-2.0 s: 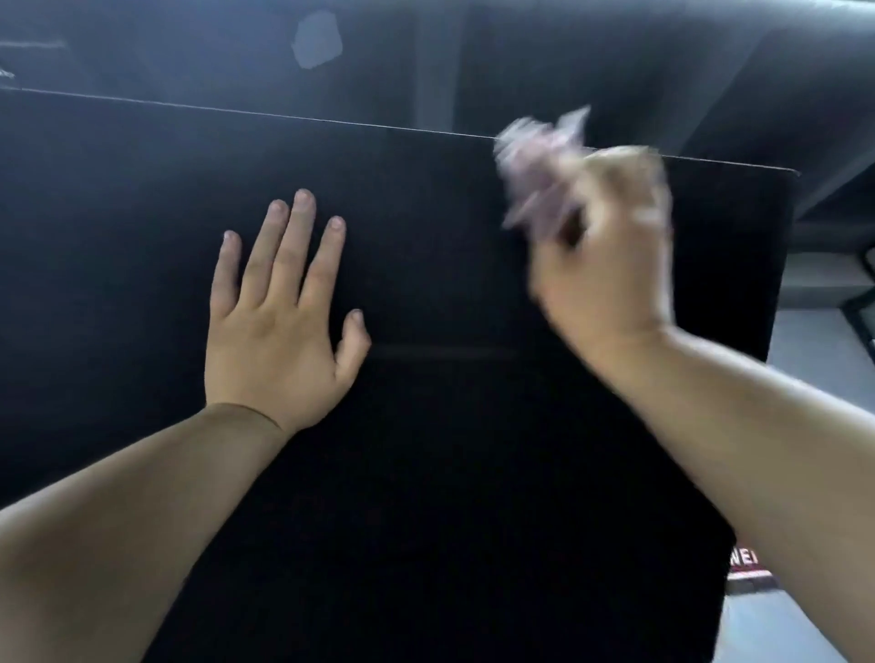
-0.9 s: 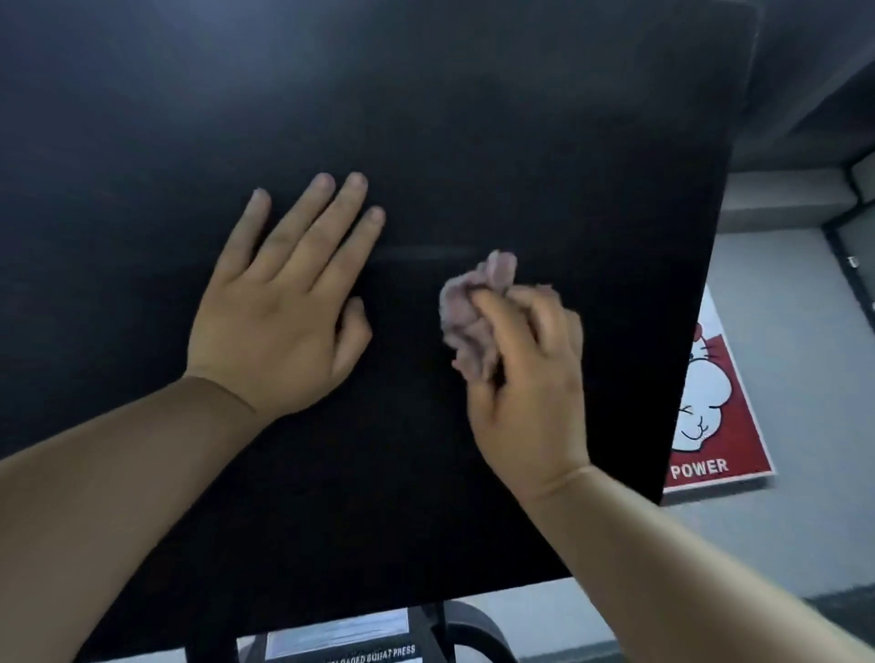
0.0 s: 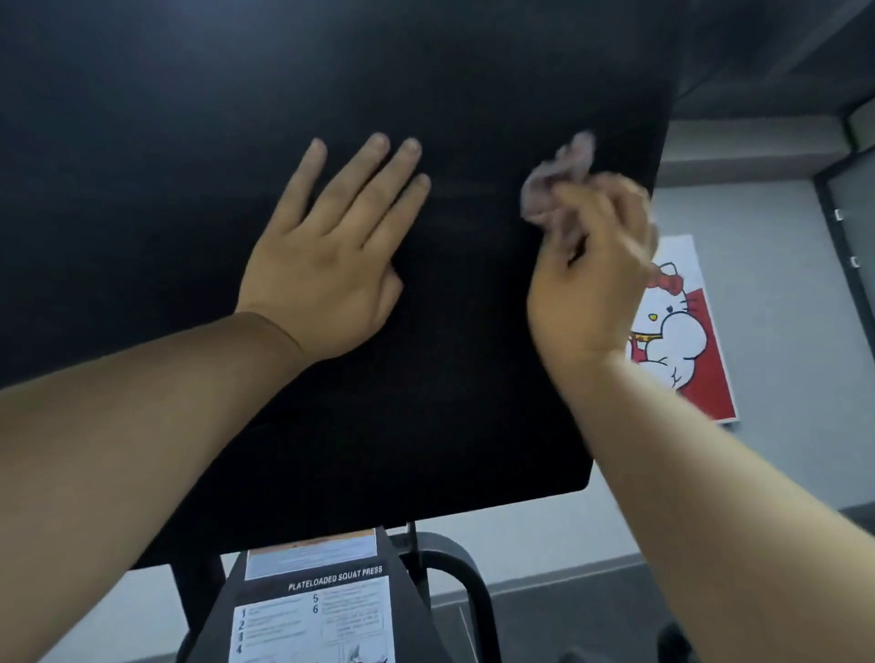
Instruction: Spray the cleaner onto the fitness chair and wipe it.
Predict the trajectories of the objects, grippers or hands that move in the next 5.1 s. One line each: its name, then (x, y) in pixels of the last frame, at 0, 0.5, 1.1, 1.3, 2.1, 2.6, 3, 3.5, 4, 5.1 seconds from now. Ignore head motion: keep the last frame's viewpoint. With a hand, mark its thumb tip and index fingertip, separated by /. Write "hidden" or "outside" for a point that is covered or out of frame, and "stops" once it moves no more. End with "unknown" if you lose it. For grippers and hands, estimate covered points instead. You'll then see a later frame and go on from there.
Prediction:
pink cleaning cloth: (556, 187) (574, 223) outside (534, 184) outside outside (160, 241) outside (60, 123) (212, 454)
left hand: (381, 239)/(411, 160) (416, 306)/(433, 226) (461, 153)/(472, 46) (460, 155)/(469, 51) (232, 140)/(182, 15) (91, 117)/outside (73, 210)/(25, 85) outside (55, 145)/(117, 162) (191, 514)/(249, 451)
right hand: (566, 230)/(550, 193) (590, 255)/(577, 225) (622, 29)/outside (534, 211)/(521, 155) (655, 28)/outside (537, 7)/outside (201, 268)/(135, 199) (327, 204)/(289, 185) (294, 291)/(280, 176) (314, 383)/(289, 266)

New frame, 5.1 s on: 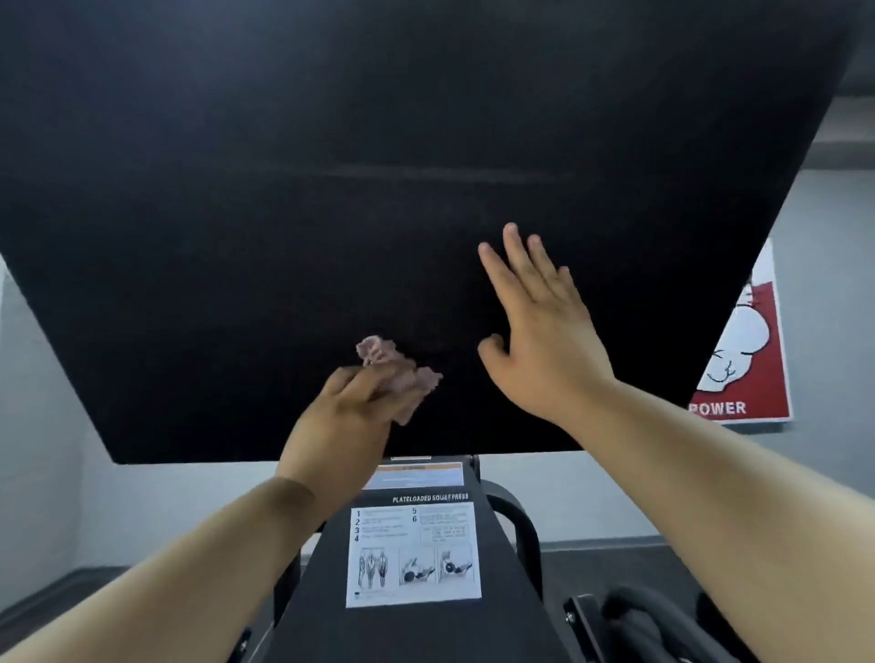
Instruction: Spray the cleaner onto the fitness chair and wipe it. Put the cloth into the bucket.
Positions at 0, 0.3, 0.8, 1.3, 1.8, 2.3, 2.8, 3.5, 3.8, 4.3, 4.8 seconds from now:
pink cleaning cloth: (396, 377) (477, 456) (565, 583) (600, 659) (555, 550) (645, 655) outside outside outside hidden hidden
left hand: (375, 421)/(431, 377) (461, 409)/(471, 417) (540, 516)/(546, 525) (599, 581)/(578, 541) (529, 525)/(531, 508) (642, 649)/(627, 635) outside outside outside unknown
right hand: (489, 330)/(483, 237) (490, 448)/(481, 423) (577, 586)/(570, 552) (585, 602)/(582, 594) (540, 525)/(533, 541) (677, 636)/(658, 628) outside outside outside unknown

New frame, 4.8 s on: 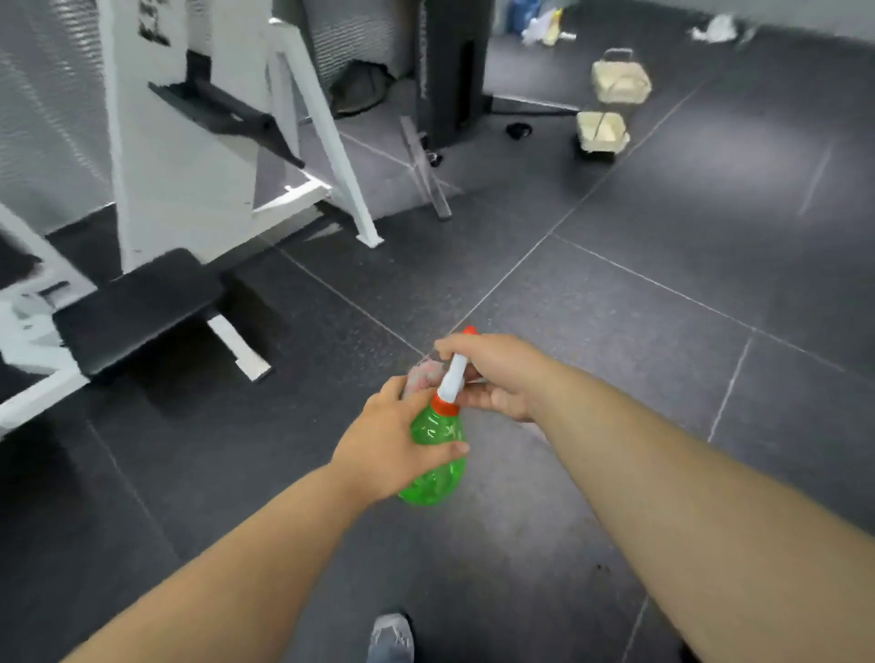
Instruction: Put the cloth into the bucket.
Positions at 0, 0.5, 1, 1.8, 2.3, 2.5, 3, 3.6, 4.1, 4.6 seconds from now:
pink cleaning cloth: (424, 377) (793, 250) outside outside hidden hidden hidden hidden outside outside
green spray bottle: (437, 437) (768, 308) outside outside hidden hidden hidden hidden outside outside
left hand: (471, 448)/(457, 385) (813, 317)/(815, 283) outside outside unknown
right hand: (435, 347)/(435, 355) (798, 249)/(819, 245) outside outside unknown

